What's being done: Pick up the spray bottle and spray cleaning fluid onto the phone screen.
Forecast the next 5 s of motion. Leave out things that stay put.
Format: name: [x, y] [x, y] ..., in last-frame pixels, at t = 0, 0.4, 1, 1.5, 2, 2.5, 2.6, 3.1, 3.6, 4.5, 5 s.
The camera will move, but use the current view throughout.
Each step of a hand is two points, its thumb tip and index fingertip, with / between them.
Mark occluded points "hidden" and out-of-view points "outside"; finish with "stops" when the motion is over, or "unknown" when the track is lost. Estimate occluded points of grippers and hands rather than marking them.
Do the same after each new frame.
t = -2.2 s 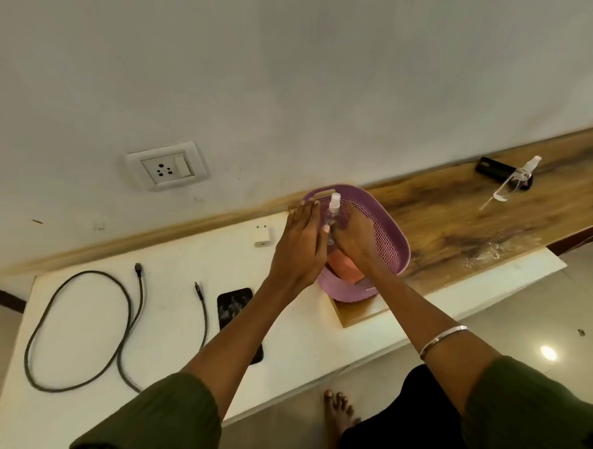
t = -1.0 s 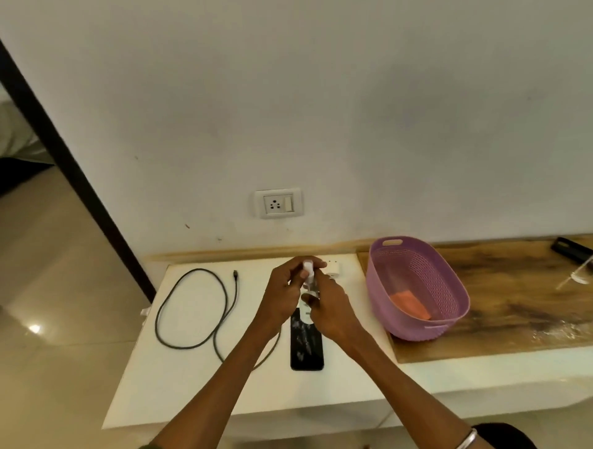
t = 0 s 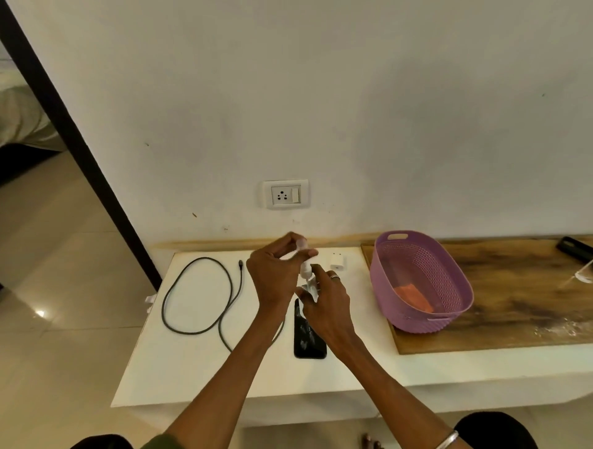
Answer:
clear spray bottle with white nozzle: [309, 286] [323, 295] [327, 309] [344, 313] [344, 313] [356, 320] [356, 328] [355, 329] [330, 313] [303, 277] [308, 267]
small clear bottle cap: [301, 243] [271, 277] [263, 315] hidden hidden hidden hidden hidden [255, 321] [295, 241] [306, 235]
left hand: [310, 248]/[306, 242] [280, 279]/[275, 273] [264, 323]/[263, 311] [285, 321]/[279, 299] [307, 358]/[301, 291] [305, 363]/[297, 298] [306, 363]/[296, 299] [301, 338]/[280, 291] [263, 323]/[259, 312] [295, 242]/[301, 231] [301, 237]/[315, 230]
right hand: [297, 287]/[307, 267] [317, 293]/[324, 272] [325, 297]/[330, 272] [329, 300]/[335, 276] [338, 311]/[336, 285] [346, 325]/[348, 296] [346, 331]/[349, 304] [338, 325]/[351, 300] [314, 313]/[324, 281] [285, 280]/[296, 260] [291, 262]/[297, 243]

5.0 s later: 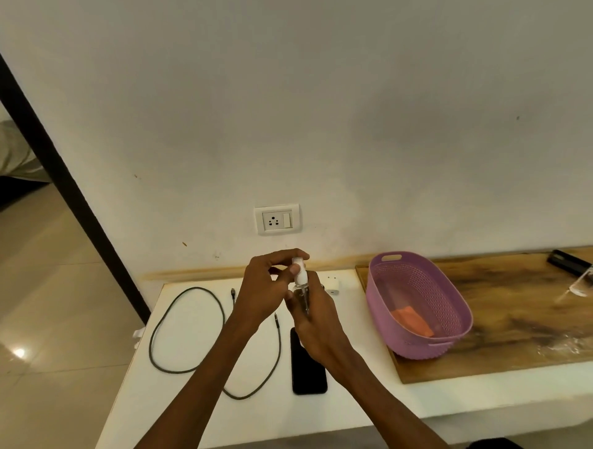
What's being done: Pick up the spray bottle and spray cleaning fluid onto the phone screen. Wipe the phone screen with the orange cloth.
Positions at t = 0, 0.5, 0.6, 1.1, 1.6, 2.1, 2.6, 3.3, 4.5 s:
clear spray bottle with white nozzle: [302, 296] [309, 296] [310, 295] [304, 310] [305, 304] [332, 286] [403, 268] [398, 282] [394, 282]
small clear bottle cap: [298, 263] [307, 253] [307, 253] [302, 264] [301, 268] [334, 251] [414, 247] [404, 265] hidden
orange cloth: [411, 321] [411, 321] [411, 321] [411, 321] [411, 321] [411, 321] [411, 321] [411, 321] [412, 263]
left hand: [294, 265]/[308, 258] [302, 247]/[312, 241] [308, 247]/[309, 240] [299, 262]/[313, 258] [304, 260]/[306, 256] [294, 274]/[300, 262] [323, 303]/[331, 293] [343, 307]/[350, 299] [307, 399]/[298, 314]
right hand: [284, 292]/[290, 271] [299, 276]/[298, 270] [298, 278]/[298, 271] [293, 285]/[290, 280] [290, 281]/[287, 275] [328, 267]/[328, 265] [397, 264]/[402, 258] [389, 283]/[395, 274] [420, 268]/[415, 268]

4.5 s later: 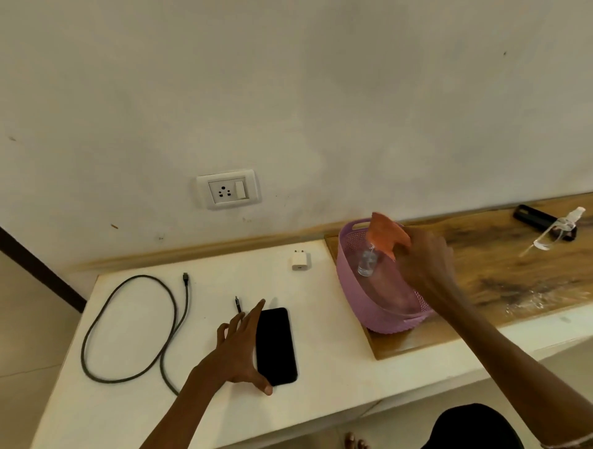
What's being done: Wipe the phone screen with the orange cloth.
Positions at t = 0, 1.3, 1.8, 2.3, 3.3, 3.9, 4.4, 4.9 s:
orange cloth: [387, 234] [274, 315] [268, 337] [279, 325] [271, 348] [274, 356] [281, 345] [272, 362]
left hand: [274, 395]/[260, 300] [273, 388]/[253, 304] [272, 387]/[254, 304] [272, 387]/[255, 306] stops
right hand: [396, 240]/[391, 239] [267, 353]/[267, 329] [276, 363]/[259, 332] [274, 347]/[265, 316] [276, 377]/[259, 344] [276, 378]/[261, 349] [281, 365]/[276, 334] [278, 389]/[266, 358]

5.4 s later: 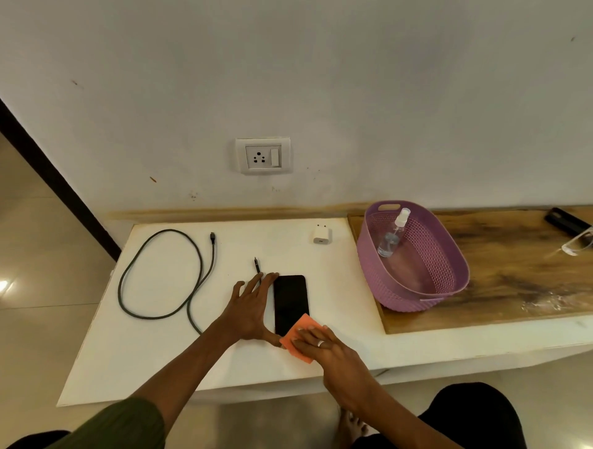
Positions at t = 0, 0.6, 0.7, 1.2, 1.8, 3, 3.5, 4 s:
orange cloth: [302, 337] [310, 303] [308, 290] [290, 277] [286, 294] [306, 323] [302, 278] [288, 289]
right hand: [318, 362]/[298, 330] [311, 323]/[305, 294] [309, 311]/[301, 284] [279, 293]/[283, 289] [286, 316]/[272, 299] [312, 345]/[303, 310] [289, 292]/[296, 283] [286, 304]/[284, 284]

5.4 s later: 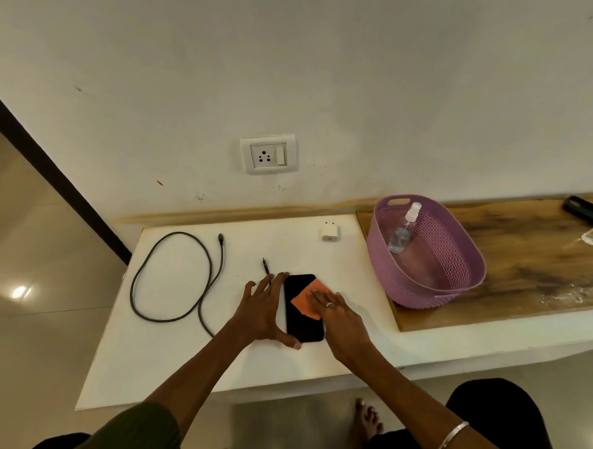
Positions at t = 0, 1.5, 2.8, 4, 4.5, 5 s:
orange cloth: [311, 299] [300, 331] [313, 280] [312, 281] [296, 280] [295, 316]
right hand: [313, 324]/[310, 287] [315, 361]/[297, 325] [311, 300]/[309, 285] [308, 299]/[312, 285] [294, 295]/[298, 280] [300, 341]/[287, 313]

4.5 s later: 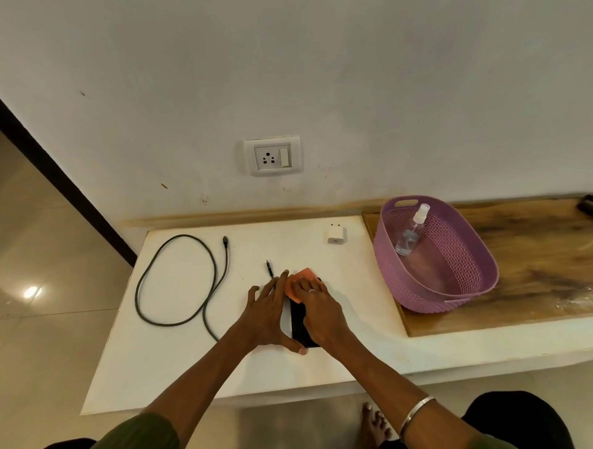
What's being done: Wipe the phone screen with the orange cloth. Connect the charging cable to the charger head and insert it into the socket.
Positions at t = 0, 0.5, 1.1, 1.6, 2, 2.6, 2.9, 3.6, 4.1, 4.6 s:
orange cloth: [301, 284] [300, 320] [295, 304] [312, 290] [317, 332] [369, 253] [421, 251] [414, 274] [425, 274] [425, 274]
left hand: [304, 349]/[289, 276] [304, 351]/[290, 274] [305, 350]/[291, 276] [306, 348]/[290, 275] [306, 350]/[291, 275] [309, 351]/[294, 273] [314, 353]/[296, 272] [272, 297]/[254, 273] [216, 275]/[221, 270] [228, 252]/[222, 256]
right hand: [299, 299]/[303, 283] [306, 346]/[292, 317] [301, 322]/[288, 292] [314, 306]/[307, 282] [342, 358]/[317, 327] [399, 277]/[379, 247] [427, 253]/[415, 238] [419, 277]/[411, 272] [369, 211]/[349, 200] [347, 240]/[322, 236]

